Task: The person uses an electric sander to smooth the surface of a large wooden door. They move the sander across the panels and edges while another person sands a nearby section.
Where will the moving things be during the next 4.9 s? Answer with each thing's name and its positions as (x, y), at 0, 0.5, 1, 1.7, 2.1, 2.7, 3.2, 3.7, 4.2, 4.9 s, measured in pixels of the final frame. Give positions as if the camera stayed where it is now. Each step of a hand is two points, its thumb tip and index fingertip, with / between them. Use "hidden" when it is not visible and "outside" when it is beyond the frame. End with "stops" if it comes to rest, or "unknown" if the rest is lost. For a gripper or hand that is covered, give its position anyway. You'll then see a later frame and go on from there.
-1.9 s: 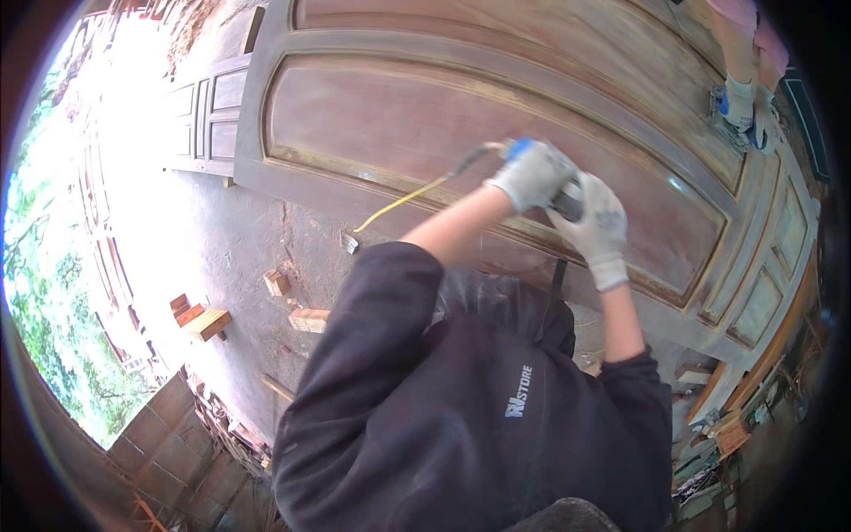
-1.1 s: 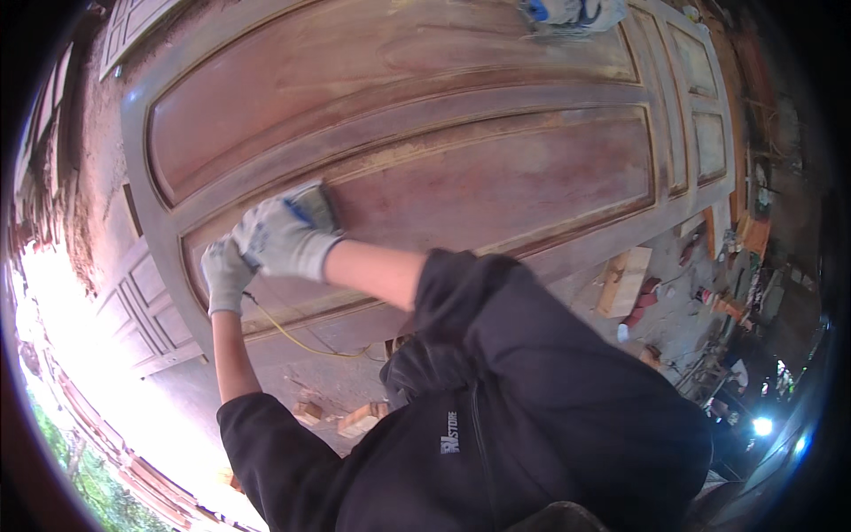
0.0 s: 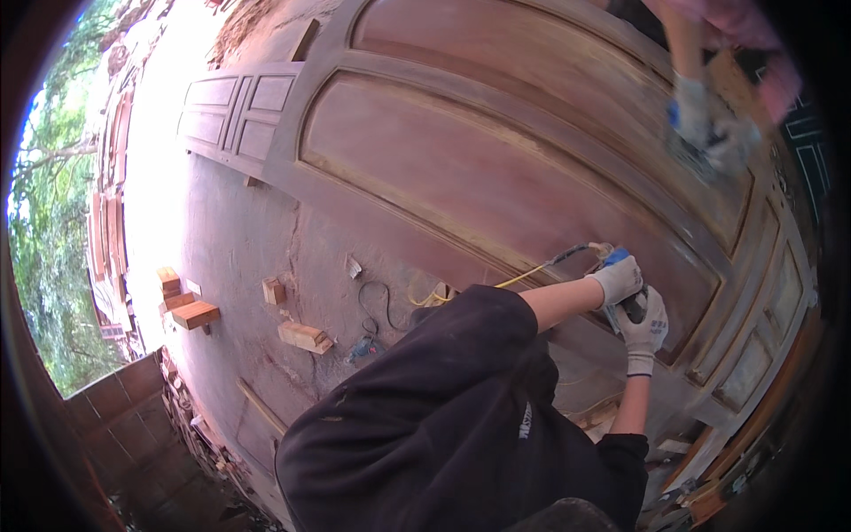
electric sander: (628, 298) (426, 186) (406, 129) (672, 212) (552, 120) (619, 167) (732, 268) (689, 377) (722, 306) (691, 381)
left hand: (620, 287)/(621, 285) (424, 182)/(428, 178) (406, 127)/(403, 118) (665, 198)/(660, 195) (542, 115)/(541, 109) (611, 168)/(607, 151) (731, 259)/(729, 250) (685, 365)/(684, 361) (721, 294)/(723, 289) (696, 372)/(693, 369)
right hand: (618, 304)/(645, 287) (416, 198)/(434, 171) (416, 135)/(416, 106) (668, 220)/(685, 191) (548, 126)/(569, 111) (623, 179)/(641, 159) (732, 276)/(749, 263) (682, 382)/(704, 374) (720, 313)/(740, 304) (686, 381)/(703, 383)

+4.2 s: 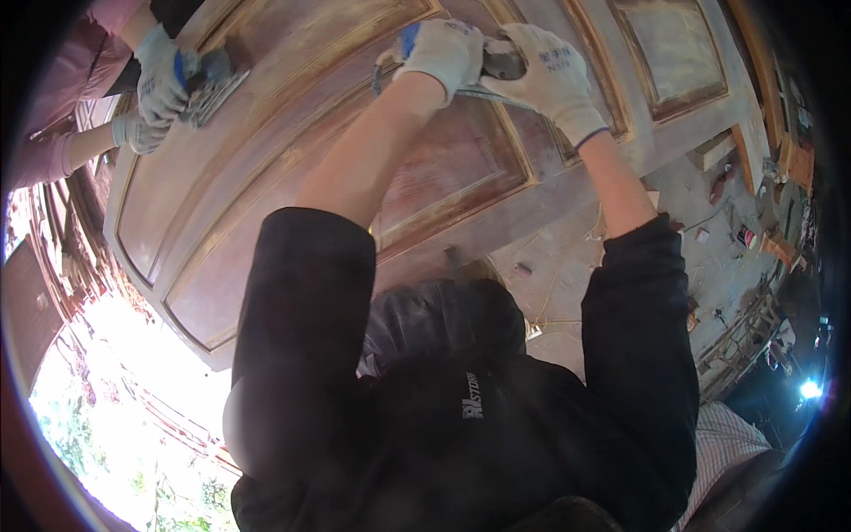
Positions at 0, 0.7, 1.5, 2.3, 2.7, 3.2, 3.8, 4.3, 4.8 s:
electric sander: (487, 64) (579, 172) (541, 140) (551, 153) (523, 121) (520, 99) (504, 243) (401, 264) (593, 209)
left hand: (467, 58)/(468, 45) (574, 154)/(571, 152) (539, 132)/(521, 131) (525, 143)/(529, 138) (500, 107)/(504, 101) (497, 94)/(506, 85) (488, 263)/(487, 237) (399, 281)/(373, 273) (575, 209)/(572, 203)
right hand: (488, 78)/(503, 29) (563, 187)/(600, 156) (540, 176)/(566, 132) (553, 184)/(577, 144) (524, 152)/(550, 115) (520, 126)/(544, 91) (513, 285)/(505, 254) (413, 296)/(388, 276) (598, 231)/(592, 197)

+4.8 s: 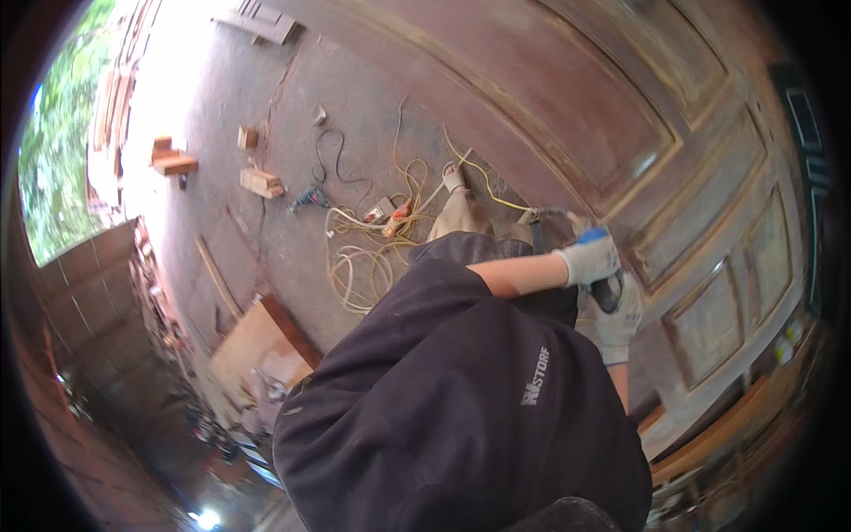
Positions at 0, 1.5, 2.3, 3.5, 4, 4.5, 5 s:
electric sander: (605, 282) (485, 146) (440, 130) (436, 81) (533, 195) (507, 119) (393, 46)
left hand: (594, 269)/(598, 264) (481, 135)/(480, 133) (429, 131)/(435, 124) (428, 87)/(425, 68) (518, 194)/(539, 172) (515, 162)/(492, 121) (409, 82)/(387, 39)
right hand: (590, 295)/(622, 273) (471, 163)/(490, 121) (428, 147)/(440, 114) (423, 93)/(443, 64) (521, 215)/(547, 183) (510, 144)/(528, 75) (367, 34)/(375, 3)

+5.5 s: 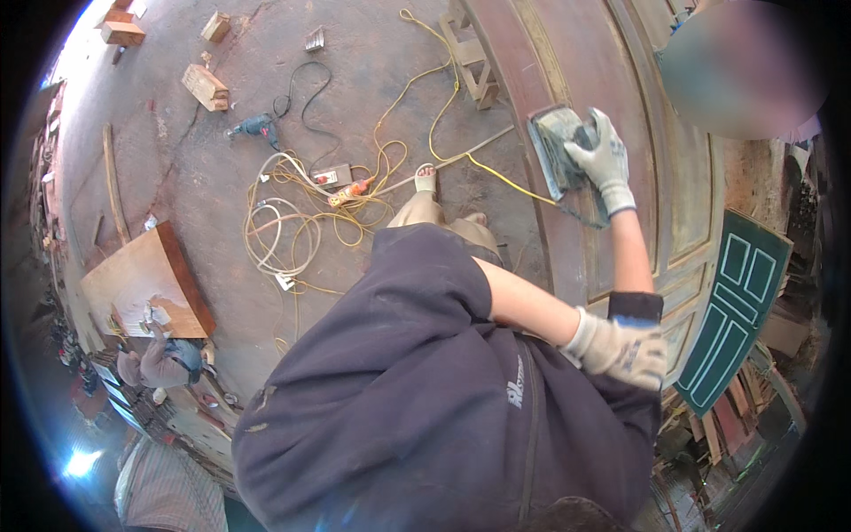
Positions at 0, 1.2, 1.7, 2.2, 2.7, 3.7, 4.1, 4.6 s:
electric sander: (564, 153) (577, 194) (589, 171) (590, 182) (583, 197) (555, 172) (551, 171) (568, 169)
left hand: (622, 386)/(645, 383) (620, 181)/(615, 169) (624, 152)/(618, 142) (624, 163)/(619, 155) (619, 176)/(614, 168) (587, 149)/(583, 140) (580, 149)/(578, 141) (600, 156)/(596, 150)
right hand: (570, 143)/(592, 110) (574, 229)/(587, 208) (596, 209)/(605, 186) (595, 226)/(604, 203) (593, 244)/(597, 225) (560, 211)/(569, 199) (557, 207)/(570, 188) (564, 207)/(581, 184)

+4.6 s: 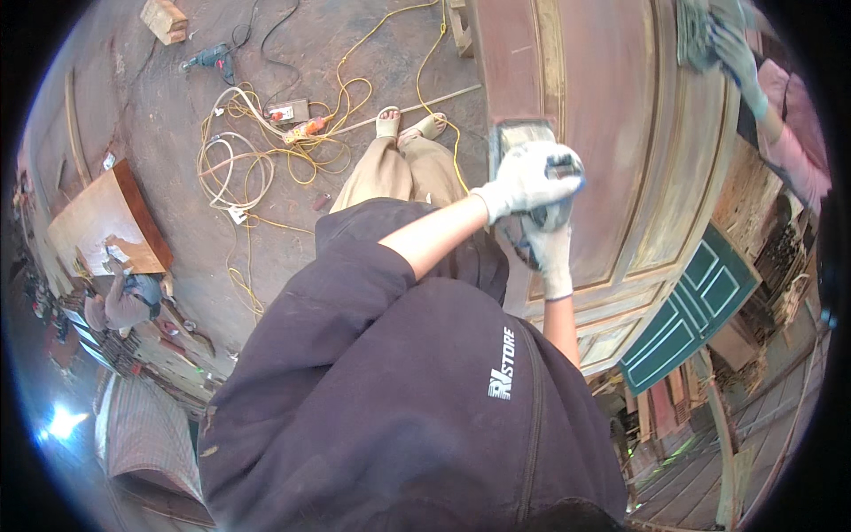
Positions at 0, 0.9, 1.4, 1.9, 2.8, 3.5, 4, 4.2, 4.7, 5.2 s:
electric sander: (535, 180) (539, 42) (536, 29) (524, 100) (540, 115) (558, 149) (571, 54) (573, 118) (579, 150) (572, 43)
left hand: (576, 184)/(575, 172) (578, 9)/(576, 9) outside (563, 85)/(565, 76) (579, 100)/(579, 91) (602, 141)/(603, 137) (612, 28)/(612, 28) (619, 100)/(619, 97) (626, 137)/(625, 133) (612, 18)/(612, 19)
right hand: (520, 216)/(548, 191) (527, 78)/(547, 64) (526, 69)/(543, 65) (518, 143)/(538, 126) (532, 160)/(555, 139) (547, 191)/(574, 174) (571, 100)/(582, 93) (570, 160)/(592, 143) (573, 193)/(593, 178) (569, 85)/(580, 82)

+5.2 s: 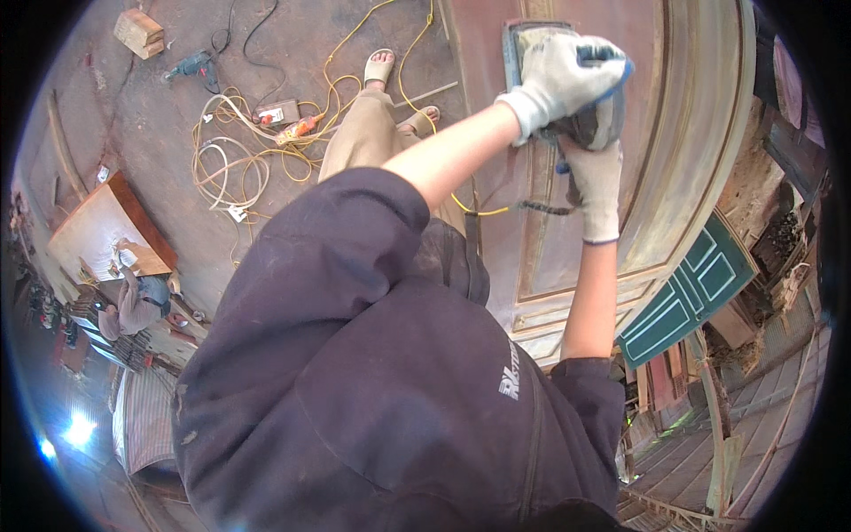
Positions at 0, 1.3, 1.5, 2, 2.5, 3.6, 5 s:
electric sander: (569, 88) (553, 3) (556, 60) outside outside outside outside
left hand: (619, 70)/(619, 65) outside (609, 55)/(615, 49) outside outside outside outside
right hand: (561, 133)/(574, 124) (545, 54)/(580, 32) (542, 116)/(591, 83) (556, 4)/outside (558, 42)/(577, 34) (481, 27)/(511, 12) outside

